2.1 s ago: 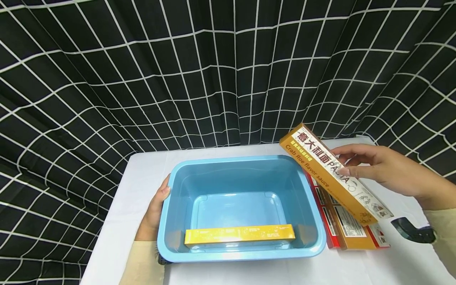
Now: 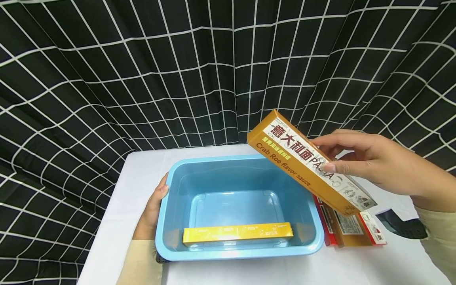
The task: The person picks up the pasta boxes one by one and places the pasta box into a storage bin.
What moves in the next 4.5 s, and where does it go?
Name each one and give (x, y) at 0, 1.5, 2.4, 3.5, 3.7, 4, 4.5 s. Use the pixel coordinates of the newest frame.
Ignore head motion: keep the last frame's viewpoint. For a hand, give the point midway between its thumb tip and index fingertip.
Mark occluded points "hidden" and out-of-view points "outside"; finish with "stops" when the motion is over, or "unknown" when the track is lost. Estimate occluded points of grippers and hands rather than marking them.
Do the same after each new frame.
orange crab roe pasta box: (311, 165) (267, 167) (235, 170) (223, 187) (224, 189) (224, 194) (224, 200)
right hand: (322, 155) (276, 157) (244, 163) (226, 177) (225, 180) (224, 187) (223, 193)

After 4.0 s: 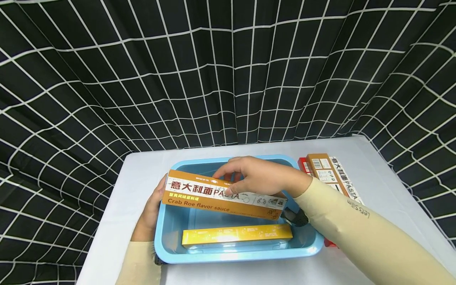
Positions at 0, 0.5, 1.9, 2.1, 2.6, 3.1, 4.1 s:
orange crab roe pasta box: (224, 196) (223, 202) (232, 222) (232, 221) (233, 218) (232, 216) (234, 213)
right hand: (223, 188) (223, 194) (228, 214) (227, 214) (228, 211) (227, 209) (229, 208)

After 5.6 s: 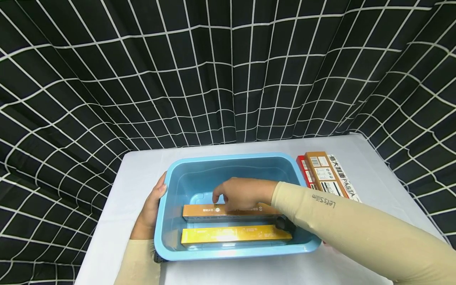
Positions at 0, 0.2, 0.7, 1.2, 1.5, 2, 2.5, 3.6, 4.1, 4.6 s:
right hand: (225, 209) (225, 209) (221, 206) (216, 197) (214, 192) (214, 182) (219, 170) (247, 132) (263, 126) (285, 128)

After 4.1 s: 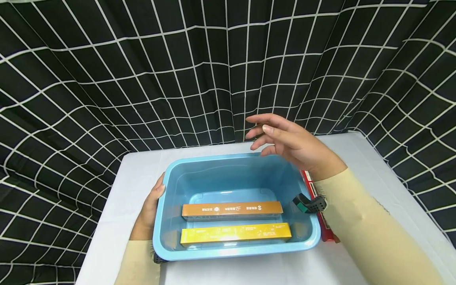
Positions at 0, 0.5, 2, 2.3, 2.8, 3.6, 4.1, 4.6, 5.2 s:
right hand: (260, 125) (282, 126) (323, 146) (333, 150) (348, 156) (357, 165) (354, 170) (356, 174) (354, 179)

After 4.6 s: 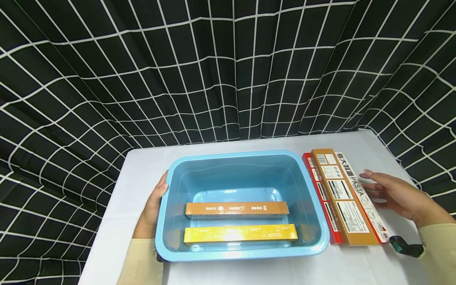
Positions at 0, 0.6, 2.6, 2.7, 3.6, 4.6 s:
red tomato sauce pasta box: (361, 196) (360, 196) (368, 194) (368, 194) (373, 189) (370, 184)
right hand: (367, 175) (364, 180) (376, 182) (378, 180) (383, 175) (378, 170)

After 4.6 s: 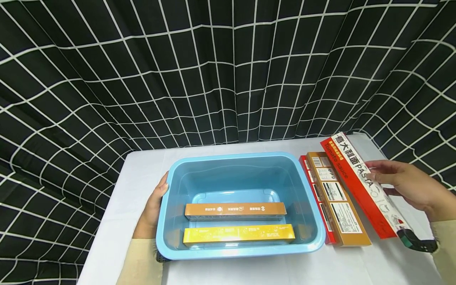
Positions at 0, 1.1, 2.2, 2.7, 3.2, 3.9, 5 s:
red tomato sauce pasta box: (363, 184) (348, 176) (334, 170) (323, 165) (310, 163) (283, 172) (235, 178)
right hand: (371, 171) (355, 162) (344, 156) (334, 151) (319, 151) (287, 160) (237, 166)

